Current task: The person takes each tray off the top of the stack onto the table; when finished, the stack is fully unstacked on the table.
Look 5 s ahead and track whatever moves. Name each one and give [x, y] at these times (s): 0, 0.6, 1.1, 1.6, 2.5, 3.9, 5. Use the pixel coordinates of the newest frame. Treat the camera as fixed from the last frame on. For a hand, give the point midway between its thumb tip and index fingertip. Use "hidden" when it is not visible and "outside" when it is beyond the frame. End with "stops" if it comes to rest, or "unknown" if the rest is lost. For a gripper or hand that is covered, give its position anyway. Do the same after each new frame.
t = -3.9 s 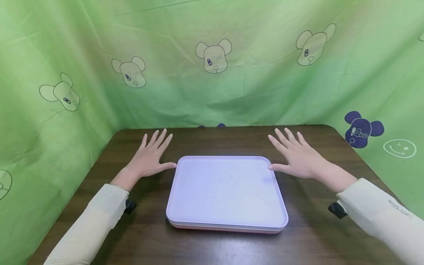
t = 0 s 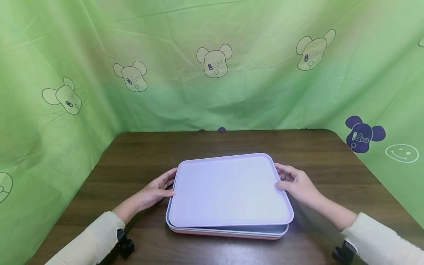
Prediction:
light purple tray: [229, 191] [229, 189] [229, 189] [230, 187] [234, 152] [226, 136] [226, 142]
right hand: [286, 174] [285, 173] [285, 172] [286, 171] [288, 145] [272, 127] [271, 135]

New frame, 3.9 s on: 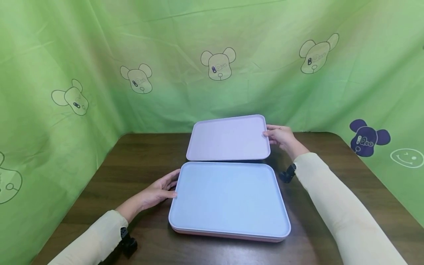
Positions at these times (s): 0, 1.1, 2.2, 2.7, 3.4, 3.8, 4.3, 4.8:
light purple tray: [229, 138] [229, 144] [229, 148] stops
right hand: [275, 130] [274, 138] [273, 145] [273, 146] [274, 145] [275, 144] [278, 146] [284, 157]

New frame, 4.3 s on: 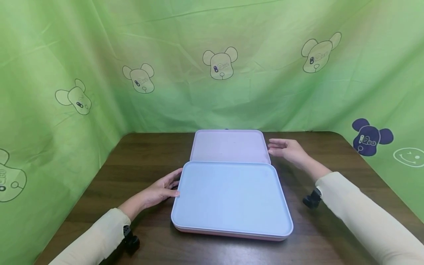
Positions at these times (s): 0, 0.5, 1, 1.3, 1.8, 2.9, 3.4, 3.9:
right hand: [280, 146] [286, 156] [290, 169] [289, 176] [287, 183] [289, 181] [291, 176] [291, 173]

